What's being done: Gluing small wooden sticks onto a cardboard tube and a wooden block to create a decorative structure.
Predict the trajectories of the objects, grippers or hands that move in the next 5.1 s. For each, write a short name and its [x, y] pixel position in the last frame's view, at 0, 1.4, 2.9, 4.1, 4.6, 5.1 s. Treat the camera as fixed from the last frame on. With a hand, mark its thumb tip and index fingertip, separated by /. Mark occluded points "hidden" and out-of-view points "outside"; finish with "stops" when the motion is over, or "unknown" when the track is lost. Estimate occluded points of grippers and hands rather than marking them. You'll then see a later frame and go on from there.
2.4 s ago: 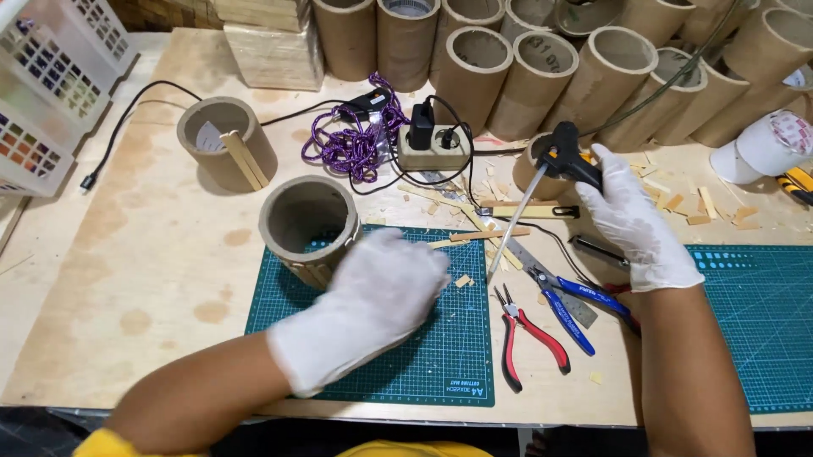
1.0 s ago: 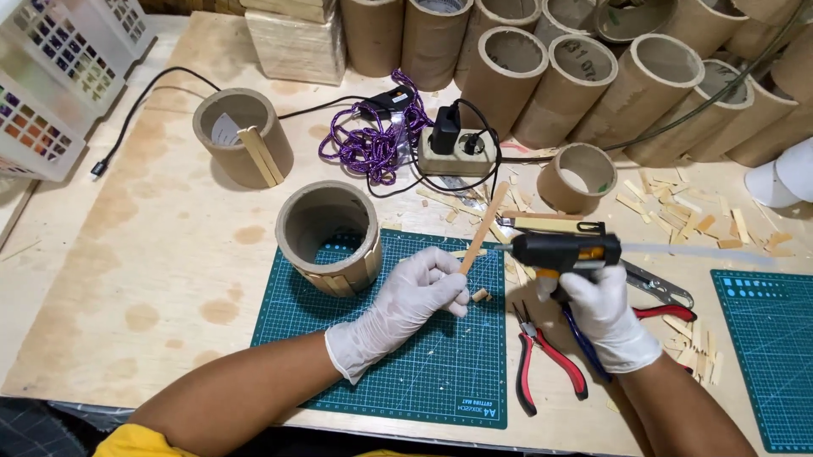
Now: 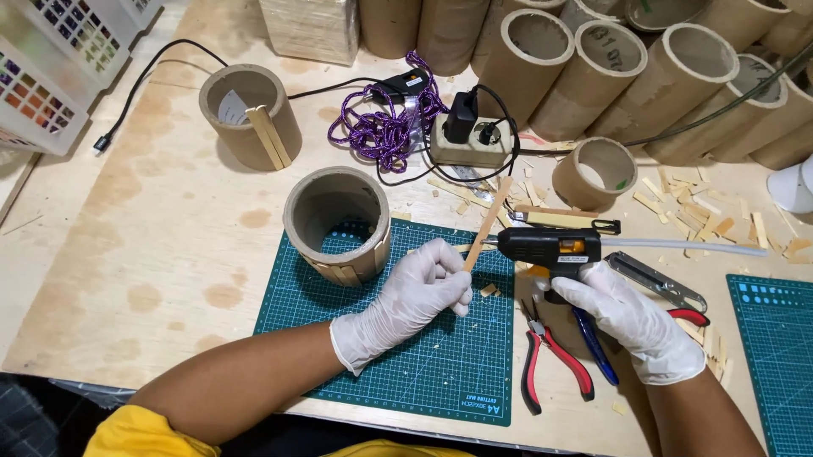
black hot glue gun: [553, 249] [547, 256] [550, 263] [559, 259] [554, 259] [621, 200]
left hand: [470, 278]/[462, 277] [464, 268]/[466, 260] [467, 268]/[465, 262] [466, 272]/[463, 262] [463, 270]/[458, 271] [459, 265]/[457, 265]
right hand: [555, 287]/[538, 247] [546, 268]/[544, 250] [541, 275]/[541, 267] [549, 265]/[552, 256] [556, 273]/[552, 254] [621, 225]/[614, 221]

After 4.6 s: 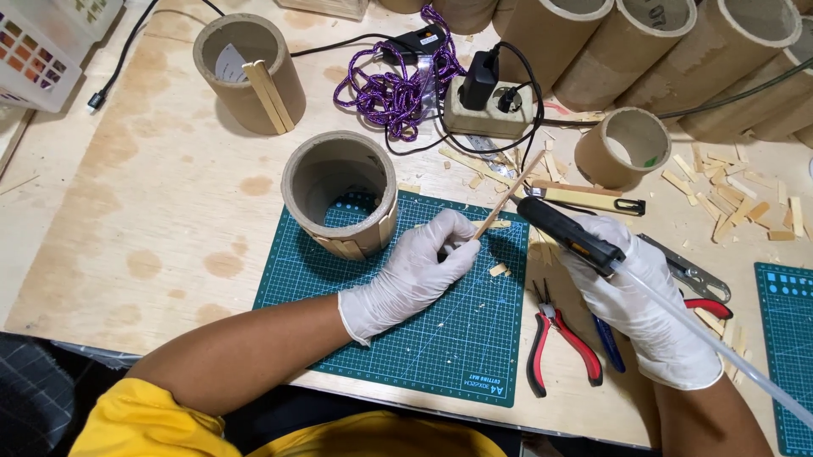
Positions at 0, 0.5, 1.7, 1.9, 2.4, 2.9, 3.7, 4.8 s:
black hot glue gun: [572, 236] [653, 175] [651, 137] stops
cardboard tube covered with sticks: [340, 196] [340, 196] [340, 196] [340, 196] [343, 194] [403, 247] [407, 261] [405, 257]
tan wooden craft stick: [509, 194] [504, 192] [489, 324] [483, 297] [516, 287] [471, 267] [415, 295] [414, 287]
left hand: [474, 244]/[468, 245] [470, 240]/[468, 240] [428, 334]/[432, 339] [370, 325]/[395, 305] [335, 249]/[332, 228] [380, 277]/[394, 245] [381, 305]/[390, 254] [369, 292]/[389, 252]
right hand: [573, 252]/[571, 232] [649, 203]/[642, 197] [558, 315]/[555, 309] [557, 300]/[557, 291] [537, 294]/[538, 289] [519, 290]/[520, 282] [490, 294]/[484, 312] [485, 299]/[459, 287]

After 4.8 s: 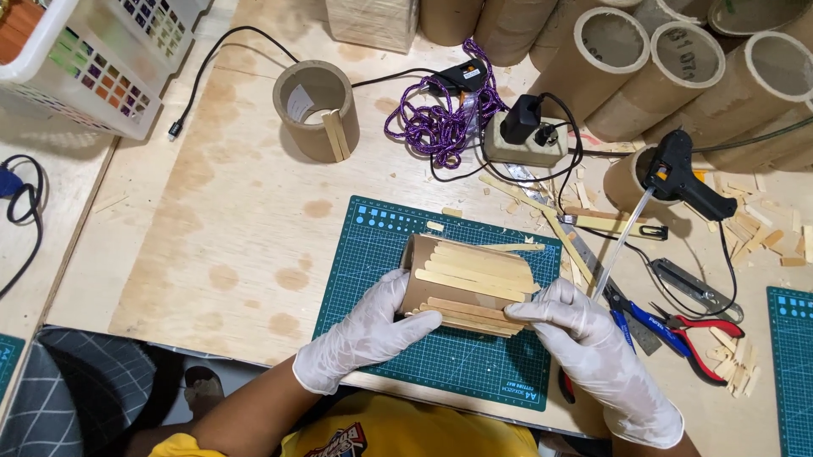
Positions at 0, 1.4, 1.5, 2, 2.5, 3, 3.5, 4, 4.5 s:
tan wooden craft stick: [473, 310] [472, 314] [472, 312] [470, 314] [470, 313] [455, 304] [451, 304] [450, 307] [471, 312]
right hand: [534, 322]/[512, 311] [530, 325]/[511, 310] [530, 326]/[511, 310] [534, 327]/[509, 312] [534, 326]/[508, 310] [451, 372]/[458, 314] [456, 355]/[451, 312] [460, 353]/[450, 314] [604, 354]/[610, 330]

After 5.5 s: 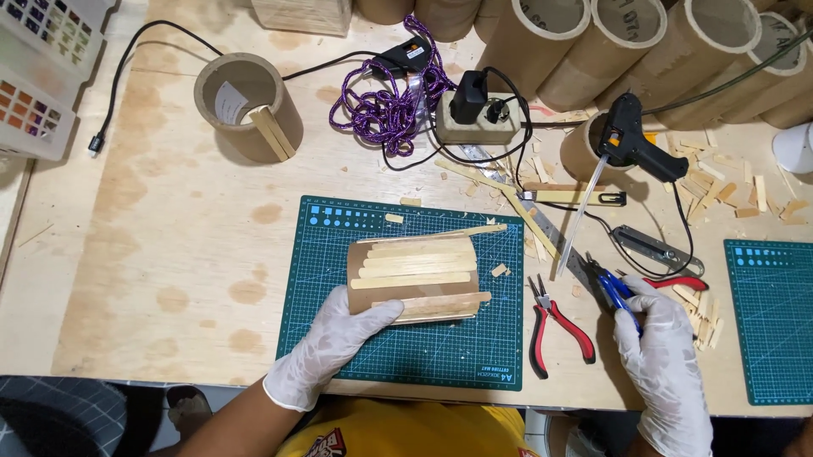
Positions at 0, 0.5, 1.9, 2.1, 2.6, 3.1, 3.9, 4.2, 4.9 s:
tan wooden craft stick: [434, 301] [428, 286] [426, 299] [429, 301] [429, 300] [427, 301] [427, 296] stops
blue-handled cutters: [615, 291] [665, 293] [493, 325] [498, 332] [499, 331] [500, 325] [494, 318] [492, 317] [491, 311]
left hand: [399, 304]/[406, 274] [384, 292]/[388, 258] [389, 306]/[395, 272] [394, 307]/[395, 272] stops
right hand: [623, 316]/[630, 306] [675, 333]/[663, 327] [498, 356]/[478, 304] [504, 373]/[490, 363] [504, 361]/[483, 313] [502, 341]/[484, 289] [498, 338]/[484, 289] [494, 336]/[481, 287] [489, 329]/[482, 292]

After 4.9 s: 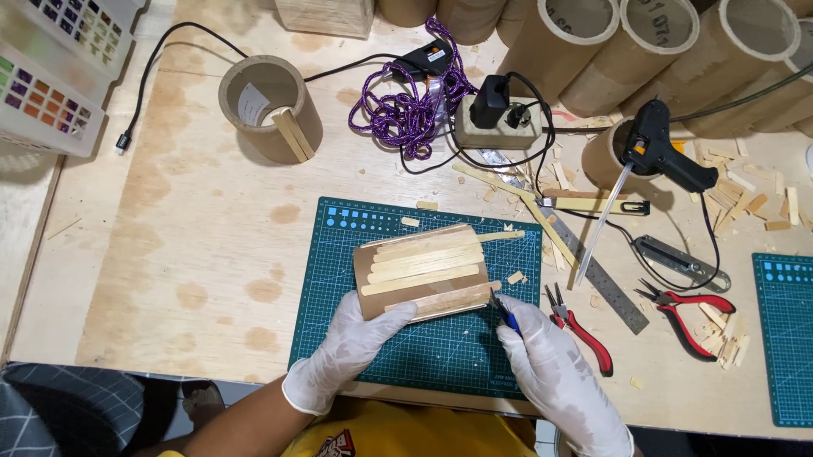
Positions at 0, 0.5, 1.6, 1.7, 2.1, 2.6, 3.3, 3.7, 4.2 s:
cardboard tube covered with sticks: [422, 274] [421, 273] [419, 272] [420, 272] [422, 275] [423, 275] [420, 275] [426, 274] [440, 290]
tan wooden craft stick: [442, 297] [443, 296] [442, 293] [442, 294] [444, 299] [444, 299] [442, 298] [447, 299] [463, 331]
blue-handled cutters: [507, 317] [508, 316] [504, 312] [505, 312] [504, 309] [505, 310] [515, 311] [636, 293] [660, 313]
left hand: [413, 306]/[412, 275] [413, 305]/[412, 271] [410, 304]/[408, 270] [410, 304]/[407, 271] [414, 308]/[413, 276] [416, 307]/[414, 276] [413, 307]/[408, 270] [415, 307]/[411, 266] [441, 340]/[446, 300]
right hand: [503, 334]/[498, 297] [500, 329]/[500, 305] [518, 322]/[507, 310] [519, 321]/[507, 315] [513, 321]/[507, 309] [499, 326]/[503, 300] [514, 315]/[492, 325] [620, 293]/[642, 274] [521, 337]/[531, 307]

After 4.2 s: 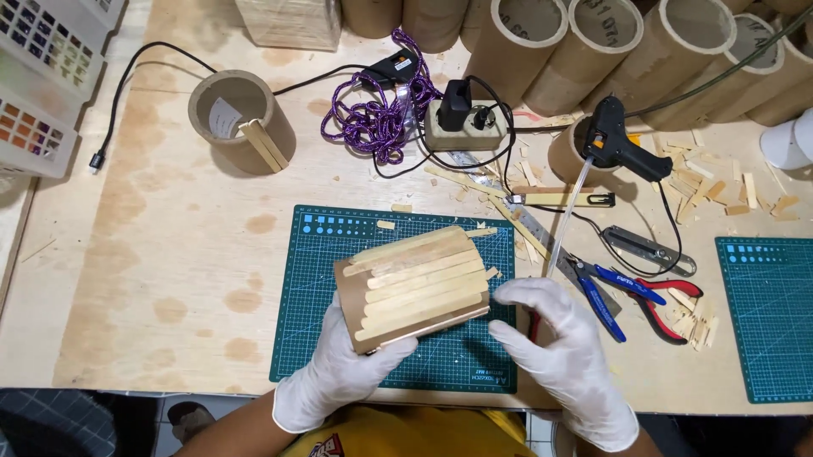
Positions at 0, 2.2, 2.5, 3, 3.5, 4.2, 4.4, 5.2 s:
cardboard tube covered with sticks: [412, 287] [367, 268] [379, 260] [405, 263] [418, 252] [412, 237] stops
pale wooden craft stick: [521, 228] [521, 228] hidden hidden hidden [538, 188] [584, 219] [492, 100]
left hand: [414, 334]/[418, 296] [335, 304]/[318, 314] [340, 280]/[327, 291] [378, 231]/[335, 264] [397, 230]/[372, 256] [448, 293]/[420, 238] [485, 250]/[494, 203] [412, 174]/[413, 175]
right hand: [493, 328]/[500, 298] [547, 214]/[549, 222] [539, 215]/[507, 196] [506, 208]/[507, 205] [506, 201]/[507, 197] [546, 179]/[556, 167] [606, 215]/[621, 206] [617, 173]/[627, 117]

